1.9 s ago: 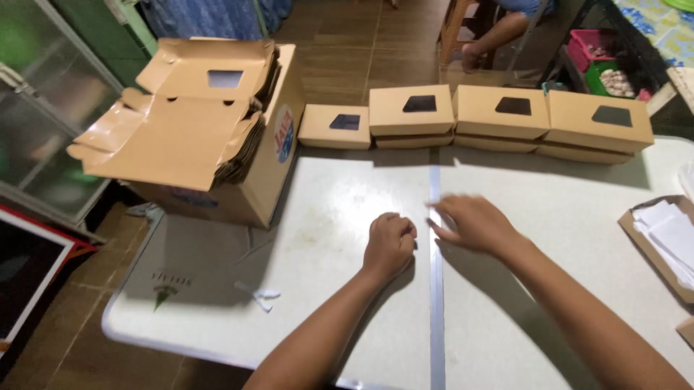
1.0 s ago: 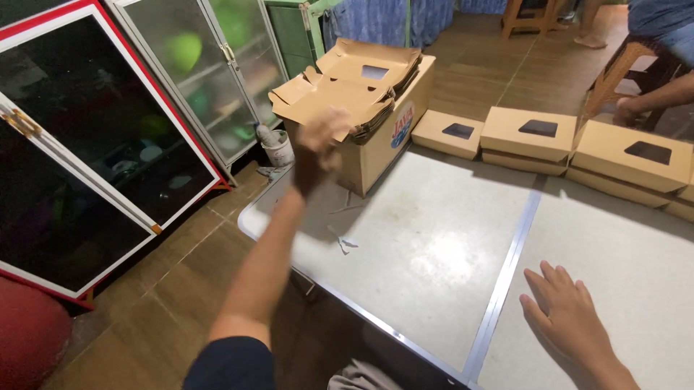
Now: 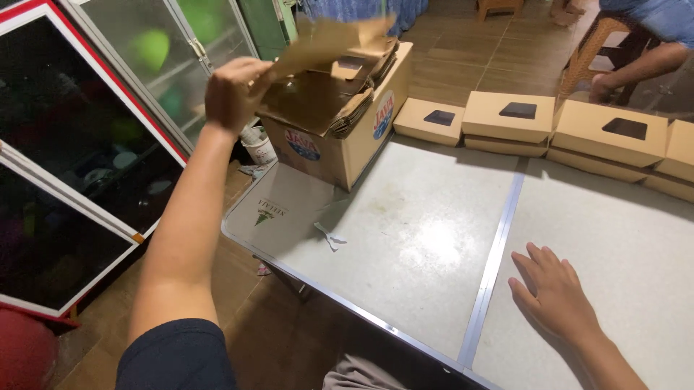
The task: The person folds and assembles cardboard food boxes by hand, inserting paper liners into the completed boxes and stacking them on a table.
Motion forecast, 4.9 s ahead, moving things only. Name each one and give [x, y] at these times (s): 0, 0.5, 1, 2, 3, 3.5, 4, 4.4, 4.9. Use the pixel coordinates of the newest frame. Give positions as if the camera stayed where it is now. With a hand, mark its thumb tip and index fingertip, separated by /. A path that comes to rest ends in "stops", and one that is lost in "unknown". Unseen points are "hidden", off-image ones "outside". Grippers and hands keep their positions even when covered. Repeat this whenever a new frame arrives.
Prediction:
brown cardboard food box blank with window: [323, 46] [444, 47] [495, 228] [466, 238] [475, 250] [467, 245] [470, 250] [481, 254] [486, 265]
left hand: [274, 68]/[274, 66] [396, 109]/[421, 89] [492, 293]/[528, 281] [530, 282]/[538, 248] [502, 223]/[503, 211] [495, 234]/[502, 215] [503, 240]/[516, 225] [506, 230]/[499, 202] [508, 237]/[502, 210]
right hand: [513, 282]/[514, 256] [506, 277]/[511, 255] [571, 267]/[562, 276] [555, 267]/[560, 248] [574, 279]/[565, 258] [538, 273]/[540, 255] [507, 282]/[519, 274] [565, 276]/[562, 243] [539, 274]/[537, 253]

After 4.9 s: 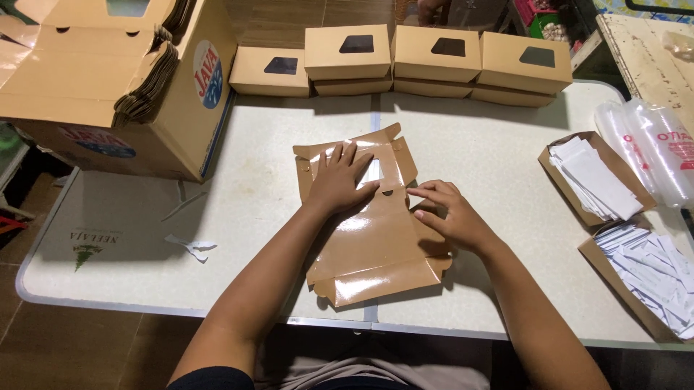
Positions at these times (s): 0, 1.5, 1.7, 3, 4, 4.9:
brown cardboard food box blank with window: [371, 217] [378, 230] [378, 230] [381, 245] [377, 238] [382, 229]
left hand: [382, 183]/[371, 156] [395, 201]/[391, 172] [395, 201]/[392, 172] [401, 216]/[407, 187] [355, 169]/[345, 131] [334, 153]/[338, 142]
right hand: [414, 213]/[409, 191] [408, 213]/[403, 189] [403, 215]/[401, 198] [422, 198]/[418, 171] [418, 192]/[416, 176] [386, 228]/[388, 207]

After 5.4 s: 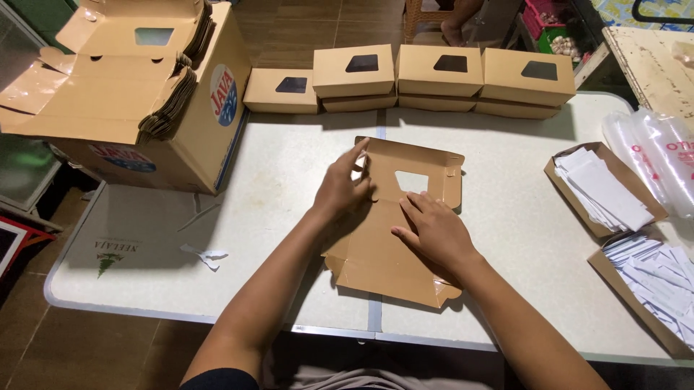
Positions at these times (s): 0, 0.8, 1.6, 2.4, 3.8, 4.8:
brown cardboard food box blank with window: [397, 222] [401, 213] [404, 209] [430, 198] [424, 199] [397, 189]
left hand: [367, 180]/[367, 134] [354, 177]/[354, 155] [379, 210]/[381, 202] [382, 217]/[388, 188] [372, 260]/[385, 234] [360, 233]/[364, 211]
right hand: [395, 228]/[400, 202] [387, 237]/[406, 195] [390, 234]/[407, 191] [398, 223]/[426, 185] [400, 227]/[423, 187] [430, 253]/[438, 235]

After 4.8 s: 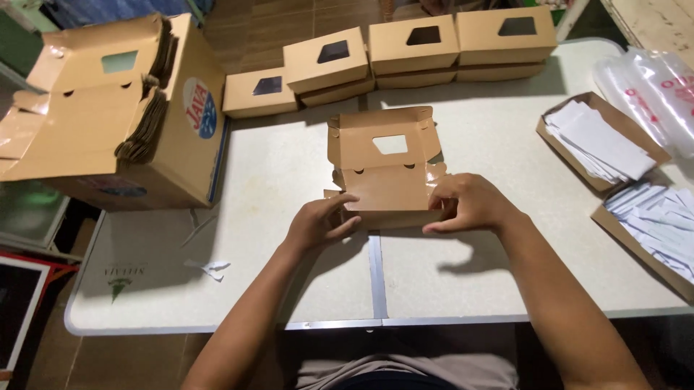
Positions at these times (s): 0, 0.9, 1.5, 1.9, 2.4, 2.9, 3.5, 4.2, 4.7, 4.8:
brown cardboard food box blank with window: [386, 173] [377, 175] [379, 167] [377, 166] [377, 165] [384, 187] [393, 210] [386, 206] stops
left hand: [355, 223]/[356, 200] [343, 214]/[341, 209] [336, 203]/[301, 153] [351, 199]/[293, 152] [332, 193]/[282, 155] [349, 220]/[353, 208] [350, 205]/[356, 177] [341, 159]/[361, 124] [341, 164]/[355, 155] [350, 165]/[361, 149]
right hand: [427, 233]/[434, 213] [426, 236]/[418, 193] [427, 179]/[433, 161] [401, 191]/[446, 129] [424, 177]/[466, 123] [455, 184]/[432, 179] [426, 157]/[417, 134] [422, 161]/[407, 135] [424, 163]/[410, 147] [421, 159]/[415, 140]

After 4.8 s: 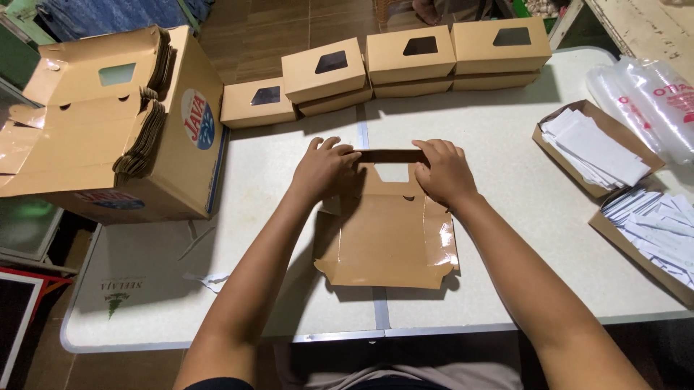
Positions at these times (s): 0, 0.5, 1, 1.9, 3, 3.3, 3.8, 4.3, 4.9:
brown cardboard food box blank with window: [386, 217] [393, 206] [387, 222] [409, 253] [378, 189] [377, 190] [371, 188] [366, 185] [341, 188]
left hand: [350, 173]/[360, 157] [388, 243]/[385, 213] [377, 239]/[371, 235] [394, 266]/[389, 254] [380, 223]/[373, 188] [379, 220]/[373, 188] [376, 219]/[366, 188] [367, 208]/[374, 193] [361, 206]/[362, 190]
right hand: [419, 166]/[413, 147] [435, 132]/[430, 133] [431, 194]/[416, 183] [397, 216]/[379, 208] [425, 166]/[420, 166] [402, 191]/[405, 189] [431, 163]/[431, 161] [420, 182]/[426, 165] [430, 166]/[411, 138]

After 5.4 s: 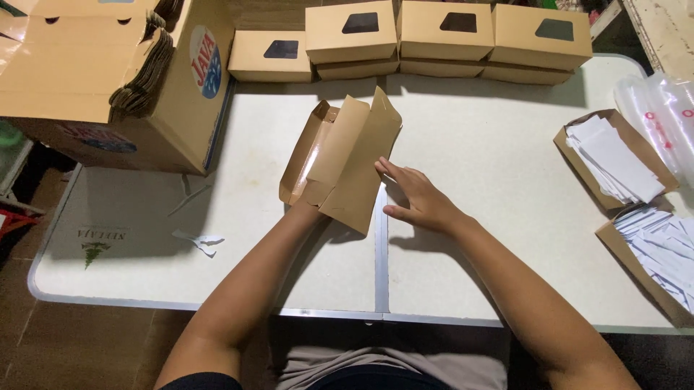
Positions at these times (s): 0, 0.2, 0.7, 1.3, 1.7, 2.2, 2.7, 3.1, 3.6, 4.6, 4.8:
brown cardboard food box blank with window: [347, 160] [351, 165] [366, 174] [355, 168] [357, 154] [351, 160] [353, 159] [349, 159] [334, 161] [333, 178] [332, 178]
left hand: [369, 195]/[368, 174] [379, 192]/[370, 174] [367, 197]/[373, 171] [408, 163]/[423, 138] [391, 166]/[399, 153] [392, 176]/[397, 173] [398, 179]/[402, 180] [398, 181]/[399, 176] [389, 169]/[391, 158] [386, 169]/[395, 155] [389, 168]/[396, 156]
right hand: [381, 214]/[380, 159] [420, 170]/[413, 134] [436, 162]/[438, 153] [429, 170]/[425, 155] [430, 173]/[423, 169] [422, 171]/[417, 179] [412, 185]/[415, 185] [409, 179]/[410, 175] [399, 178]/[408, 163] [413, 164]/[409, 149] [407, 169]/[406, 150]

